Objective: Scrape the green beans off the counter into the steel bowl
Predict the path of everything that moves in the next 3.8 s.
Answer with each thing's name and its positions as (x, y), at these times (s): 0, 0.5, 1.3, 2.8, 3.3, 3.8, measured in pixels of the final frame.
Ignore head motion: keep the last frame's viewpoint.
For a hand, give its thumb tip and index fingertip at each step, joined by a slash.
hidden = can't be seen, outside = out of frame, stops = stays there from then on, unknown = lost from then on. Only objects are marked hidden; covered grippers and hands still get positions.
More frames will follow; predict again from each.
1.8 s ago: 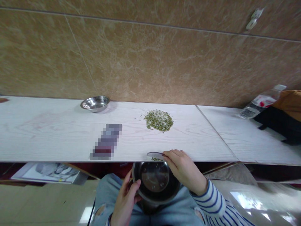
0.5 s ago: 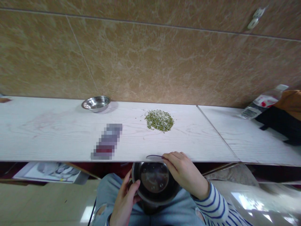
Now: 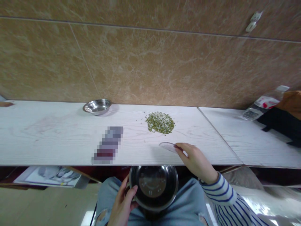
large steel bowl: (154, 186) (152, 185) hidden (161, 184) stops
thin flat scraper: (168, 146) (160, 129) (168, 128) (168, 131) (169, 133) (168, 134)
right hand: (177, 148)/(173, 147) (166, 130)/(163, 129) (174, 129)/(171, 129) (175, 132)/(172, 133) (175, 134)/(172, 134) (175, 134)/(172, 135)

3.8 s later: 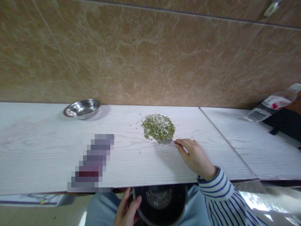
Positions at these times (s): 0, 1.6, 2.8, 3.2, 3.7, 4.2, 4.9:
thin flat scraper: (168, 143) (168, 144) (168, 146) (168, 149) (168, 149) (170, 146) (168, 145)
small cluster of green beans: (161, 144) (160, 147) (160, 148) (160, 151) stops

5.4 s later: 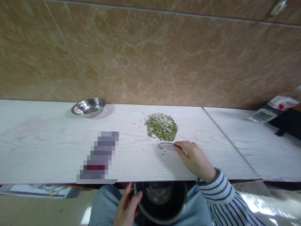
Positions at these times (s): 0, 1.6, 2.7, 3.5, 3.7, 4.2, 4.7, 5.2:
large steel bowl: (160, 200) (157, 203) (157, 206) (156, 207) (156, 208) (156, 206) (158, 204) (159, 203)
thin flat scraper: (167, 146) (162, 158) (159, 170) (156, 179) (157, 179) (163, 165) (178, 137) (174, 136)
small cluster of green beans: (163, 149) (159, 162) (157, 172) (154, 181) hidden hidden hidden hidden
left hand: (137, 189)/(133, 180) (134, 192)/(131, 181) (133, 199)/(131, 184) (133, 201)/(131, 185) (134, 201)/(131, 185) (132, 198)/(130, 185) unknown
right hand: (176, 146)/(172, 146) (172, 160)/(167, 158) (170, 173)/(165, 171) (168, 182)/(163, 181) (169, 181)/(163, 179) (175, 169)/(170, 166) (186, 141)/(182, 140) (181, 139)/(178, 138)

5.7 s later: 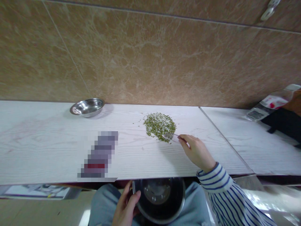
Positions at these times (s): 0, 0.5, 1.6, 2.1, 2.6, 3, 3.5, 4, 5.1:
thin flat scraper: (172, 137) (176, 138) (179, 145) (178, 148) (176, 147) (176, 148) (171, 144) (171, 147) (171, 148)
small cluster of green beans: (167, 141) (167, 142) (168, 146) (167, 147) (167, 147) (167, 149) (167, 149) stops
right hand: (180, 139)/(176, 139) (184, 141)/(180, 140) (189, 149)/(184, 148) (188, 151)/(183, 150) (186, 150)/(182, 149) (185, 150)/(181, 149) (179, 147)/(175, 145) (180, 149)/(176, 148) (182, 150)/(177, 149)

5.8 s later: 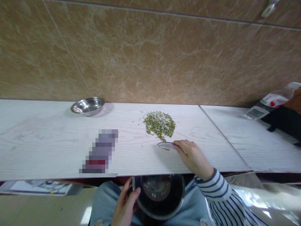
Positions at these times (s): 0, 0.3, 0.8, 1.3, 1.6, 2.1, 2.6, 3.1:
large steel bowl: (159, 195) (160, 196) (159, 199) (160, 201) (161, 202) (161, 202) (157, 202) (151, 203)
thin flat scraper: (167, 146) (169, 148) (165, 152) (162, 160) (162, 165) (160, 172) (155, 161) (149, 172)
small cluster of green beans: (165, 149) (165, 153) (165, 156) (162, 163) (161, 168) (159, 172) hidden hidden
left hand: (136, 186)/(133, 177) (138, 186)/(135, 176) (136, 193)/(133, 182) (137, 195)/(135, 182) (137, 196)/(135, 183) (138, 196)/(135, 183) (133, 198)/(131, 184) (126, 202)/(124, 189)
right hand: (175, 145)/(171, 145) (177, 147)/(173, 147) (173, 154)/(170, 153) (171, 162)/(168, 161) (172, 167)/(168, 165) (173, 173)/(168, 173) (166, 163)/(162, 161) (160, 170)/(156, 170)

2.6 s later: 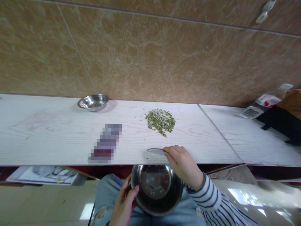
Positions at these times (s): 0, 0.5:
thin flat scraper: (157, 151) (151, 160)
left hand: (137, 183)/(134, 173) (130, 186)/(127, 177)
right hand: (166, 153)/(162, 152) (161, 159)/(157, 159)

